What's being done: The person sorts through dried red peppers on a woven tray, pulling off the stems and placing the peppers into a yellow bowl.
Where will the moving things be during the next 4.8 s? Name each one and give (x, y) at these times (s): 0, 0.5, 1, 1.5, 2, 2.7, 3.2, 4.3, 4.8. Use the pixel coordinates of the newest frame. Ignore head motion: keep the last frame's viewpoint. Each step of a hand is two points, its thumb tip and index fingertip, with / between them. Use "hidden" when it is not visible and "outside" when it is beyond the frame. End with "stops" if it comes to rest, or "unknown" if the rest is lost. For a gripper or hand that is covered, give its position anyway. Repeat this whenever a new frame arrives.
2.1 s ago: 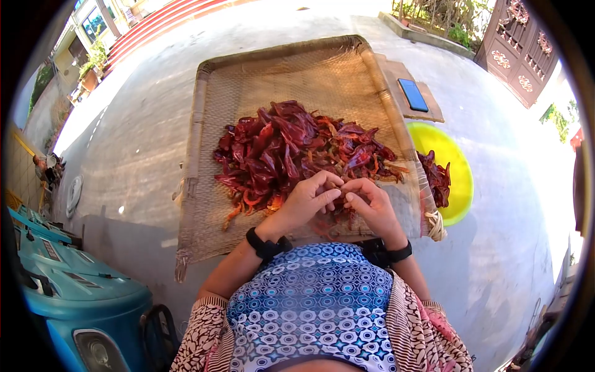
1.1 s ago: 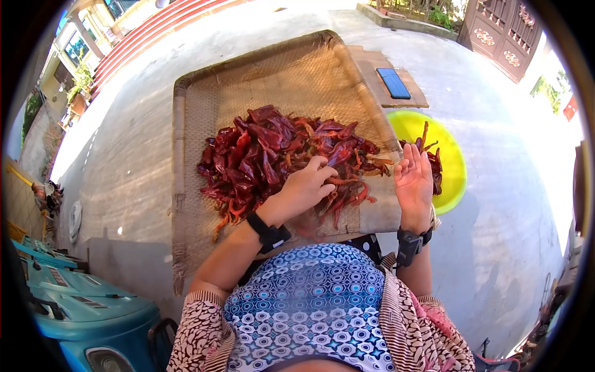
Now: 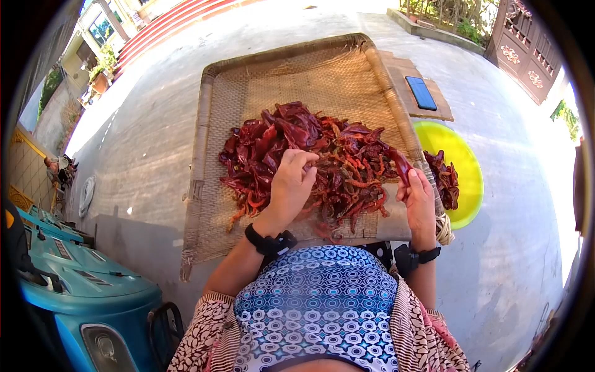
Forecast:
plump glossy dark red pepper: hidden (264, 168) (335, 195) (341, 203) (342, 197) (364, 176) (379, 170) stops
left hand: (314, 171)/(314, 159) (269, 172)/(258, 154) (337, 200)/(333, 182) (339, 205)/(336, 192) (328, 203)/(330, 185) (325, 205)/(329, 192) stops
right hand: (417, 172)/(406, 170) (408, 177)/(400, 171) (345, 212)/(342, 204) (343, 213)/(341, 213) (360, 198)/(354, 196) (380, 184)/(373, 182) (385, 183)/(378, 175) (390, 180)/(387, 176) (390, 181)/(385, 174)

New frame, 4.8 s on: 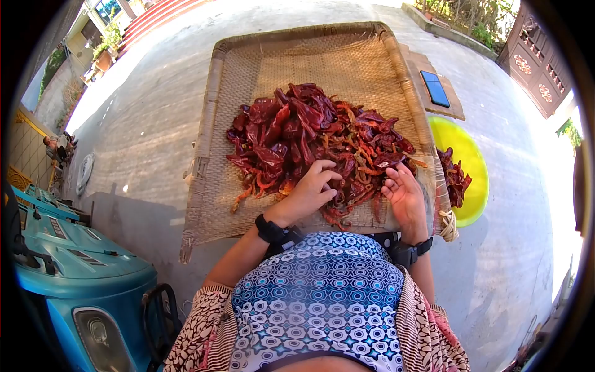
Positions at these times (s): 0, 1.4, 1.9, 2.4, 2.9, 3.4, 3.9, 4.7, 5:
right hand: (405, 172)/(399, 164) (389, 175)/(385, 165) (384, 177)/(380, 167) (383, 177)/(378, 168) (386, 176)/(381, 170) (381, 177)/(375, 173) stops

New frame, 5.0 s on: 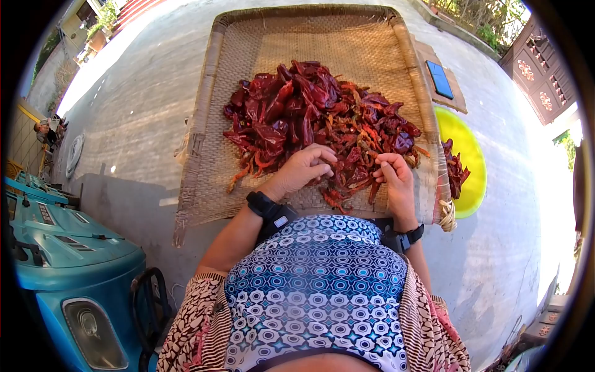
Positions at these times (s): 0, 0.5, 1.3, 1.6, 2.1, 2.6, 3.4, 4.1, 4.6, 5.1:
right hand: (384, 162)/(379, 157) (381, 162)/(377, 157) (381, 162)/(376, 157) (381, 162)/(376, 157) (380, 163)/(376, 157) (380, 162)/(375, 157) (379, 162)/(374, 157) (379, 162)/(374, 157) (379, 162)/(375, 157) (371, 169)/(371, 162)

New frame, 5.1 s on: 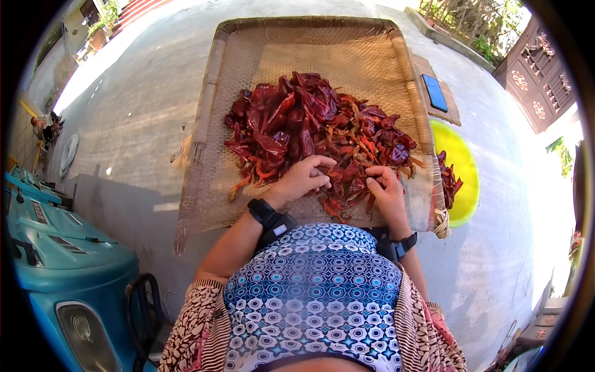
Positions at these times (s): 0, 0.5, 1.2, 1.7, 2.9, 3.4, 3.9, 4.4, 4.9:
wrinkled red dried pepper: (306, 144) (308, 148) (351, 170) (363, 173) hidden hidden hidden hidden hidden
smooth dark red dried pepper: hidden hidden (278, 143) (278, 143) (346, 195) (457, 150) hidden hidden hidden
flat glossy red dried pepper: hidden hidden hidden hidden (303, 154) (303, 154) (303, 154) (308, 160) (351, 174)
left hand: (329, 179)/(335, 167) (313, 158)/(315, 144) (335, 169)/(337, 163) (315, 156)/(315, 145) (349, 189)/(350, 182) (289, 162)/(283, 144) (291, 157)/(287, 143) (308, 167)/(309, 149) (338, 176)/(342, 165)
right hand: (368, 180)/(368, 173) (371, 178)/(368, 173) (382, 176)/(379, 168) (380, 178)/(377, 173) (359, 196)/(352, 200) (448, 169)/(439, 158) (405, 169)/(398, 163) (393, 171)/(388, 167) (374, 180)/(369, 172)

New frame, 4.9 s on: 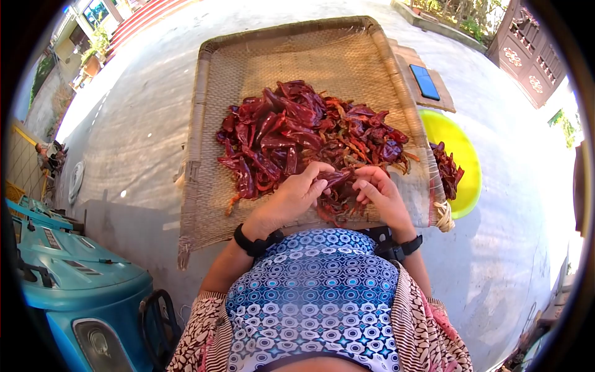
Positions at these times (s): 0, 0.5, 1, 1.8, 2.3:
flat glossy red dried pepper: (335, 178) (335, 196) (342, 181) (387, 155) (390, 153)
left hand: (324, 182)/(329, 170) (331, 193)/(340, 185) (300, 179)/(302, 168) (290, 173)/(289, 159) (286, 171)/(286, 157)
right hand: (363, 181)/(358, 174) (347, 196)/(342, 189) (362, 181)/(357, 177) (400, 165)/(391, 165) (403, 166)/(394, 166)

